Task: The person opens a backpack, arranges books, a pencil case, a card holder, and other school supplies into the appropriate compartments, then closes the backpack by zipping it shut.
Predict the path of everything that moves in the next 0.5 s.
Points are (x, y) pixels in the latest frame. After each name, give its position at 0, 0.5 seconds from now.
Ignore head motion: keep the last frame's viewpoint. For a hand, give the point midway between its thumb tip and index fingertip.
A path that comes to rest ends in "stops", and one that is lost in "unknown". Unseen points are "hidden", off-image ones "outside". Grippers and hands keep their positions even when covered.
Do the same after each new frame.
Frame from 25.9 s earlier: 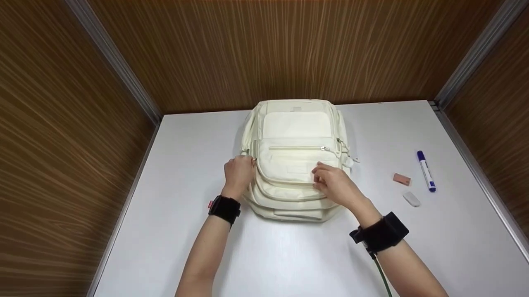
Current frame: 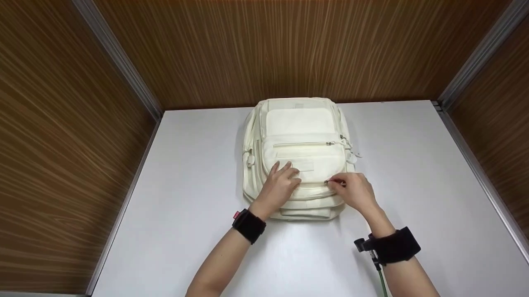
right hand: (333, 181) (349, 171)

